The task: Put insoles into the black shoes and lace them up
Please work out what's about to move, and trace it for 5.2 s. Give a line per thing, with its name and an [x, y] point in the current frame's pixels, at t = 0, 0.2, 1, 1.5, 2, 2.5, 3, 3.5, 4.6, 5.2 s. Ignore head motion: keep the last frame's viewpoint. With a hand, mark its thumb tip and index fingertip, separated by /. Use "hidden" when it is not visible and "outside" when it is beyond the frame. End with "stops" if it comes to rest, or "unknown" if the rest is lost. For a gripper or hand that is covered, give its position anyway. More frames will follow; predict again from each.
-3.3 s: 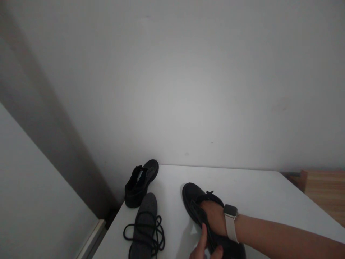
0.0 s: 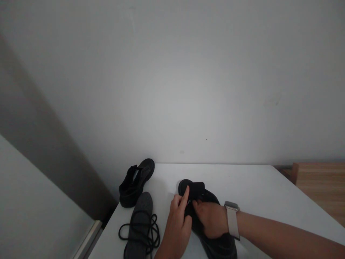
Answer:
black shoelace: [142, 229] [142, 229] [142, 229] [142, 229] [142, 229] [142, 229] [142, 229] [148, 232] [168, 246] [190, 224]
left hand: [186, 218]/[188, 188] [186, 217]/[188, 188] [184, 217]/[186, 188] [185, 218]/[187, 189] [186, 217]/[187, 189] [187, 218]/[187, 189] [178, 217]/[178, 196] [138, 233]/[143, 220] unknown
right hand: [209, 230]/[193, 208] [207, 228]/[202, 223] [209, 233]/[201, 228] [219, 244]/[219, 249] [220, 237]/[215, 241] [216, 233]/[211, 235] [218, 235]/[214, 236] [203, 218]/[198, 223] outside/[151, 222] [244, 184]/[246, 213]

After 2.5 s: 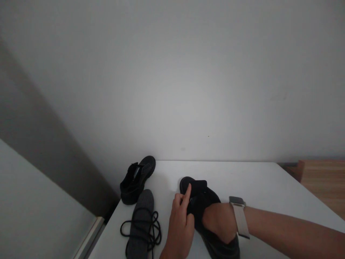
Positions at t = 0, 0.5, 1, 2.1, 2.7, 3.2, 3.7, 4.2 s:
black leather shoe: [204, 210] [204, 210] [209, 215] stops
black shoelace: [144, 226] [144, 226] [149, 229] [168, 245] [193, 227] [191, 195] [191, 185] [192, 188]
left hand: [188, 215]/[188, 187] [179, 215]/[178, 193] [139, 230]/[144, 217] unknown
right hand: [218, 231]/[213, 233] [220, 233]/[216, 234] [205, 215]/[199, 221] outside/[151, 219] [247, 182]/[249, 212] unknown

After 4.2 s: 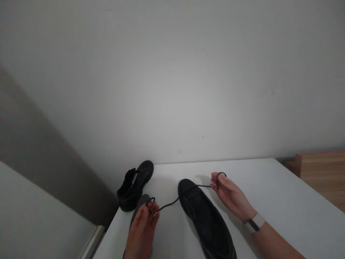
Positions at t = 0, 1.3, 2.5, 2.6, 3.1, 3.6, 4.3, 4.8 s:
black shoelace: [184, 192] [192, 185] stops
left hand: [148, 207]/[148, 206] [183, 200]/[180, 203] [184, 201]/[181, 204] [185, 201]/[182, 205] [184, 200]/[182, 203] [184, 199]/[182, 201] [184, 201]/[183, 203] [184, 203]/[182, 205]
right hand: [219, 175]/[215, 175] [206, 187]/[207, 187] [208, 184]/[206, 186] [208, 184]/[206, 186] [205, 186]/[204, 186] [203, 188]/[203, 187] [202, 189]/[204, 191] [202, 189]/[204, 192]

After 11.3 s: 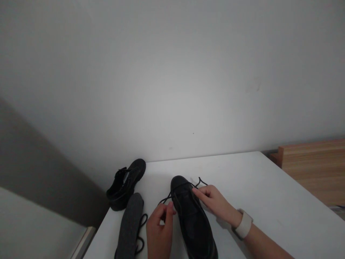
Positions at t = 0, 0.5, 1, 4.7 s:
black shoelace: [183, 185] [211, 192] [211, 192] [196, 207]
left hand: [173, 203]/[175, 216] [178, 196]/[180, 194] [174, 192]/[179, 193] [200, 208]/[191, 182]
right hand: [192, 188]/[206, 202] [188, 189]/[184, 190] [190, 188]/[182, 188] unknown

